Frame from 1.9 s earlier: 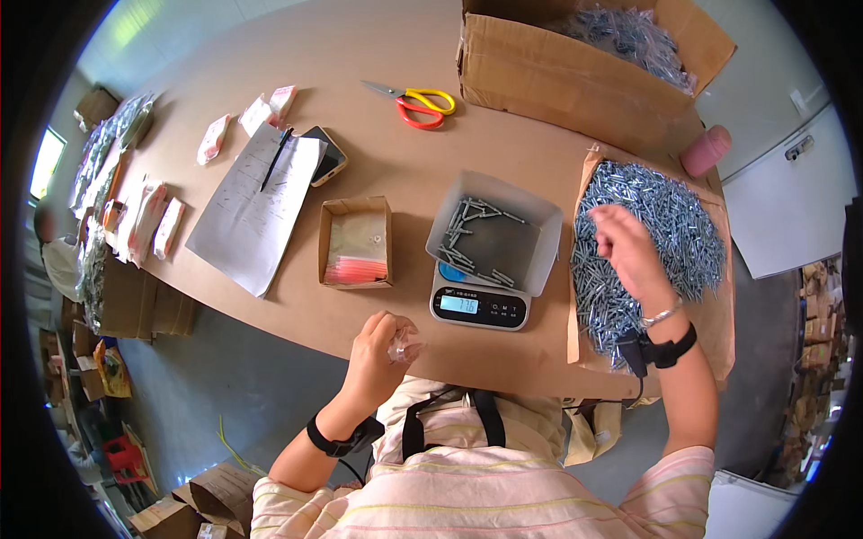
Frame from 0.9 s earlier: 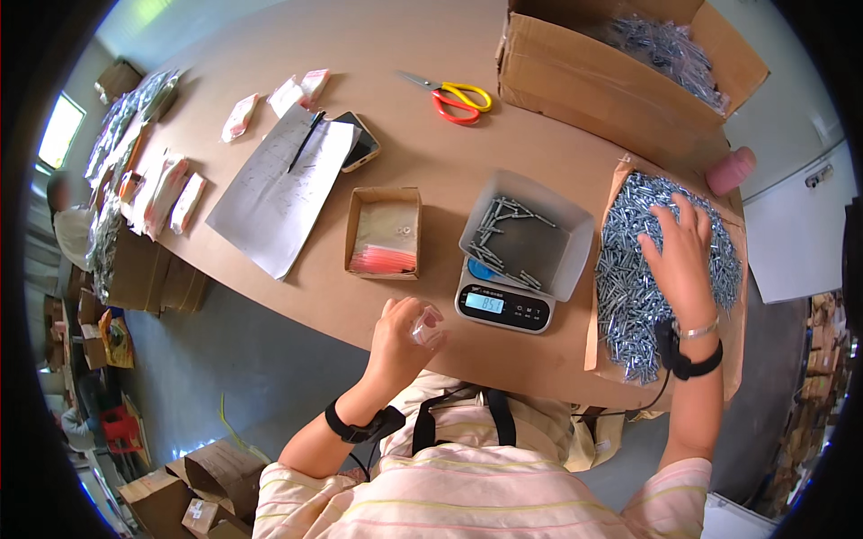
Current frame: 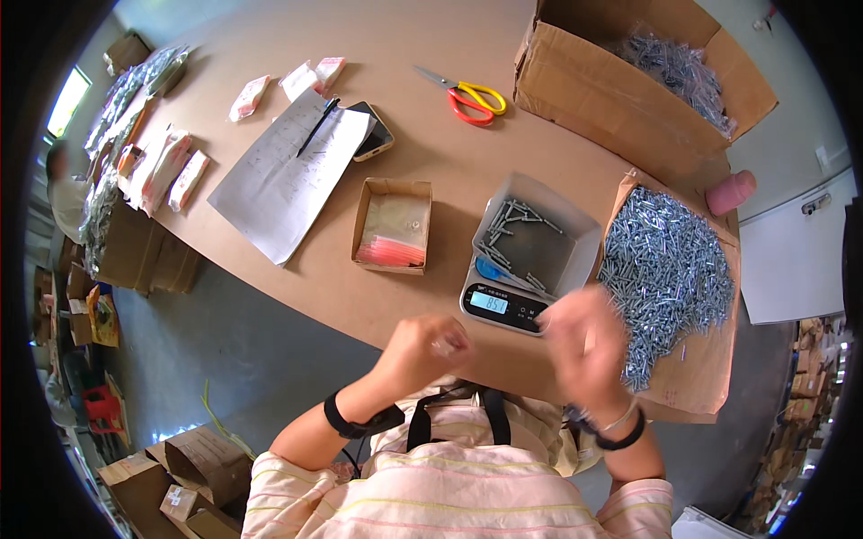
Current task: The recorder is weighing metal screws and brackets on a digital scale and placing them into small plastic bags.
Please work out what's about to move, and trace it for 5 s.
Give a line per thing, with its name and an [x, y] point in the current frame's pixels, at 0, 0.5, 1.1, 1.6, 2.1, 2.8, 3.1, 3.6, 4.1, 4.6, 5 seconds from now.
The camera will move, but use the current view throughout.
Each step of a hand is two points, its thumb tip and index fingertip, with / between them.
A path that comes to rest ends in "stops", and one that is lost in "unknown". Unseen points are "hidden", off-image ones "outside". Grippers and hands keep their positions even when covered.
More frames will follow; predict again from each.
translucent plastic weighing tray: [538, 237] [542, 248] [461, 277] [462, 297] [623, 305] [717, 333] [723, 342] [706, 357] [717, 343] [547, 233] [542, 238]
small clear zip bag: [449, 345] [443, 302] [462, 296] [454, 301] [447, 311] [405, 308] [406, 308] [410, 312] [413, 310] [448, 320] [470, 332]
batch of metal screws: [507, 240] [524, 253] [438, 296] [452, 302] [445, 313] hidden hidden hidden hidden hidden hidden
batch of metal screws: hidden hidden hidden hidden hidden hidden hidden [698, 357] [701, 329] [543, 231] [520, 228]
left hand: [465, 356]/[463, 346] [457, 307]/[446, 306] [477, 307]/[460, 293] [481, 309]/[469, 280] [481, 312]/[456, 304] [400, 318]/[398, 287] [391, 304]/[399, 281] [389, 310]/[403, 295] [393, 309]/[405, 291] [428, 322]/[440, 311] [489, 357]/[497, 339]
right hand: [545, 323]/[554, 314] [597, 253]/[602, 217] [479, 334]/[495, 244] [494, 384]/[503, 324] [656, 369]/[707, 321] [681, 336]/[717, 346] [722, 361]/[724, 367] [672, 367]/[708, 378] [713, 371]/[712, 369] [598, 219]/[582, 216] [517, 352]/[528, 301]

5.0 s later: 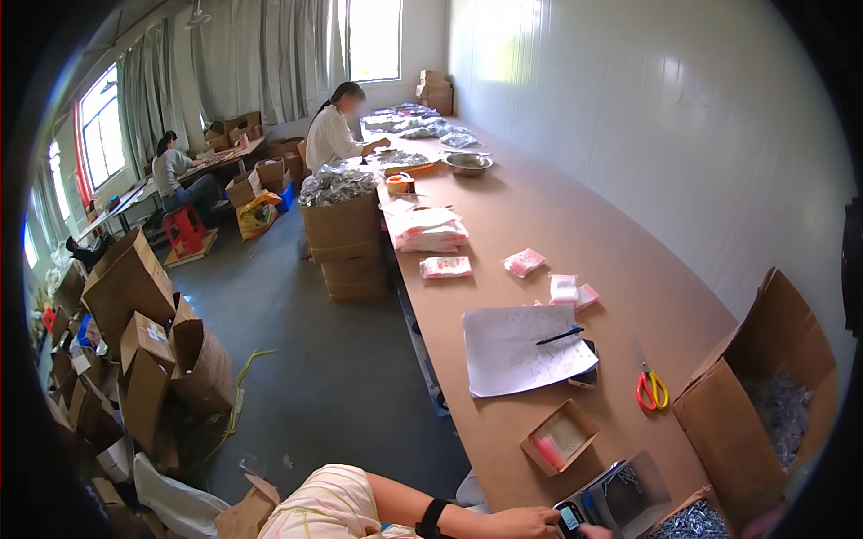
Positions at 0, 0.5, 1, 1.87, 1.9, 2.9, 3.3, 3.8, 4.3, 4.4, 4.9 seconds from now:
small clear zip bag: [538, 523] outside outside [530, 538] outside outside outside [802, 441] hidden hidden hidden
left hand: outside/[550, 538] outside/[541, 533] outside/[542, 537] [525, 535]/[531, 536] [523, 534]/[530, 535] outside/[547, 536] outside/[537, 525] [516, 499]/[532, 485] [544, 410]/[569, 397] [539, 418]/[559, 410] [547, 436]/[546, 434]
right hand: outside/[590, 527] outside outside outside outside outside outside [808, 439]/[808, 436] outside outside outside

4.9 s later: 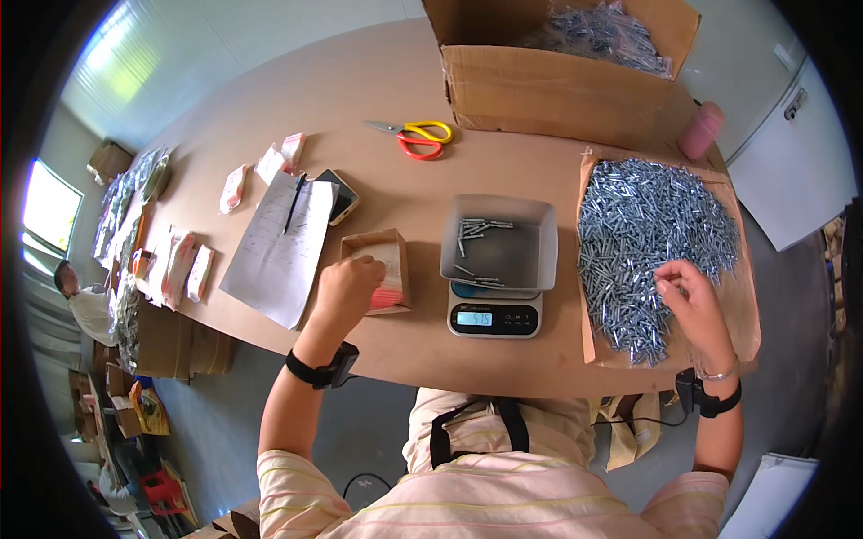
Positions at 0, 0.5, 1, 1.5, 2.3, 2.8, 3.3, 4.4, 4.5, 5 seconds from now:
translucent plastic weighing tray: [499, 244] [499, 244] [499, 244] [499, 244] [499, 244] [499, 244] [499, 244] [449, 303] [427, 308] [403, 314]
small clear zip bag: hidden [365, 267] [371, 362] [409, 361] [431, 362] [432, 359] [436, 352] [445, 333] [451, 329] [459, 327]
batch of metal screws: [475, 243] [475, 243] [475, 243] [475, 243] [475, 243] [475, 243] [475, 243] [428, 301] [404, 312] [369, 330]
left hand: [377, 281]/[374, 281] [348, 266]/[358, 254] [363, 337]/[371, 332] [406, 356]/[408, 354] [450, 364]/[440, 352] [447, 364]/[437, 350] [446, 363]/[438, 338] [459, 335]/[446, 325] [460, 333]/[446, 323] [469, 336]/[447, 322]
right hand: [660, 287]/[659, 275] [611, 300]/[611, 278] [620, 239]/[613, 233] [538, 247]/[531, 234] [548, 246]/[542, 240] [542, 241]/[543, 221] [584, 220]/[576, 225] [502, 294]/[524, 213] [468, 327]/[486, 232] [444, 356]/[467, 243]

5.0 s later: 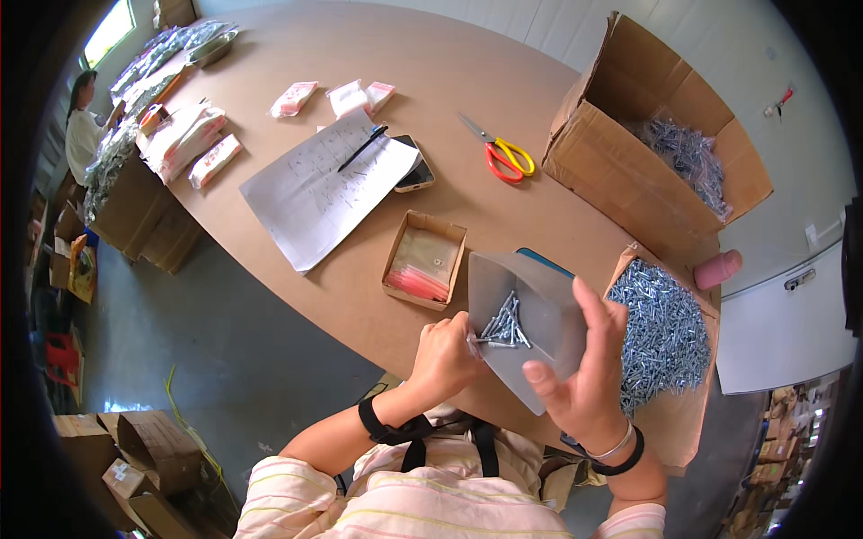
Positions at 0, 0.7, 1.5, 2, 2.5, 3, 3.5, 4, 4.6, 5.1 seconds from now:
translucent plastic weighing tray: [526, 321] [508, 329] [633, 326] [677, 400] [704, 400] [553, 302] [559, 289] stops
small clear zip bag: [476, 345] [483, 345] [459, 350] [430, 343] [434, 339] [445, 356] [511, 403] [515, 398] [511, 399] [749, 218]
batch of metal screws: [503, 325] [486, 335] hidden hidden hidden hidden hidden hidden hidden hidden
batch of metal screws: hidden hidden hidden hidden [683, 395] [525, 313] [532, 299] stops
left hand: [481, 357]/[467, 336] [492, 357]/[477, 336] [494, 359]/[457, 331] [449, 351]/[420, 313] [436, 362]/[425, 307] [424, 355]/[445, 346] [492, 405]/[504, 398] [490, 402]/[495, 397] [497, 410]/[508, 405] [421, 295]/[433, 265]
right hand: [520, 371]/[581, 282] [504, 394]/[558, 307] [640, 386]/[699, 361] [644, 413]/[684, 421] [691, 418]/[715, 428] [606, 312]/[594, 312] [505, 416]/[518, 403] [529, 418]/[535, 410] [515, 416]/[524, 406] [762, 239]/[765, 234]

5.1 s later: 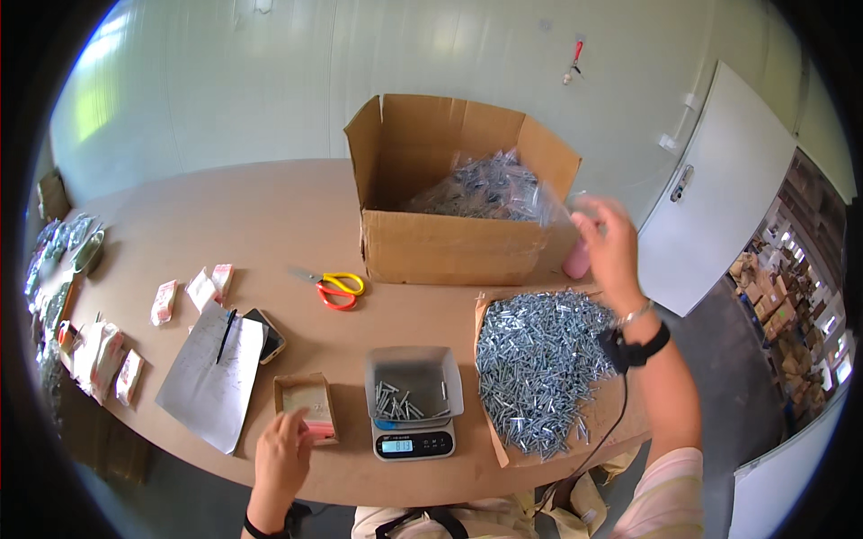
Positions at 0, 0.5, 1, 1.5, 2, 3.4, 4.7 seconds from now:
translucent plastic weighing tray: [414, 384] [414, 384] [414, 384] [414, 384] [414, 384] [414, 384] [356, 426]
small clear zip bag: hidden hidden hidden [291, 421] [335, 487] [362, 464] [378, 443]
batch of metal screws: [396, 402] [396, 402] [396, 402] [396, 402] [396, 402] [396, 402] [355, 434]
left hand: [311, 437]/[305, 412] [307, 423]/[317, 405] [301, 423]/[301, 424] [277, 404]/[279, 406] [331, 471]/[327, 472] [378, 462]/[363, 461] [392, 446]/[372, 436]
right hand: [575, 216]/[579, 208] [528, 377]/[527, 357] [529, 358]/[531, 354] [480, 405]/[476, 376] [494, 444]/[491, 428] [475, 357]/[477, 349] [366, 459]/[369, 385]

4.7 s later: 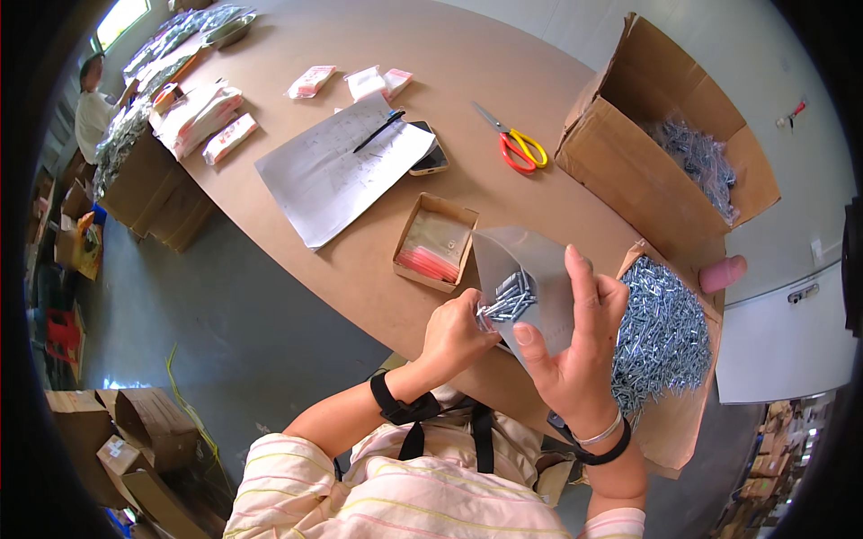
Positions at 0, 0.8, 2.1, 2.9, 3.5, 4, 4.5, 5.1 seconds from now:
translucent plastic weighing tray: [525, 290] [505, 313] [686, 410] [678, 406] [601, 306] [570, 282] stops
small clear zip bag: [483, 319] [467, 321] [436, 328] [453, 333] [457, 340] [505, 384] stops
batch of metal screws: hidden hidden hidden [664, 390] [570, 319] [538, 295] stops
left hand: [494, 330]/[480, 309] [502, 322]/[487, 310] [408, 336]/[437, 307] [431, 329]/[447, 323] [437, 341]/[449, 339] [482, 386]/[502, 382] [484, 381]/[486, 376] [496, 392]/[500, 384]
right hand: [512, 332]/[572, 255] [489, 399]/[537, 330] [688, 427]/[682, 429] [672, 413]/[682, 433] [653, 323]/[634, 310] [520, 394]/[540, 362] [522, 398]/[528, 392] [511, 396]/[518, 386]

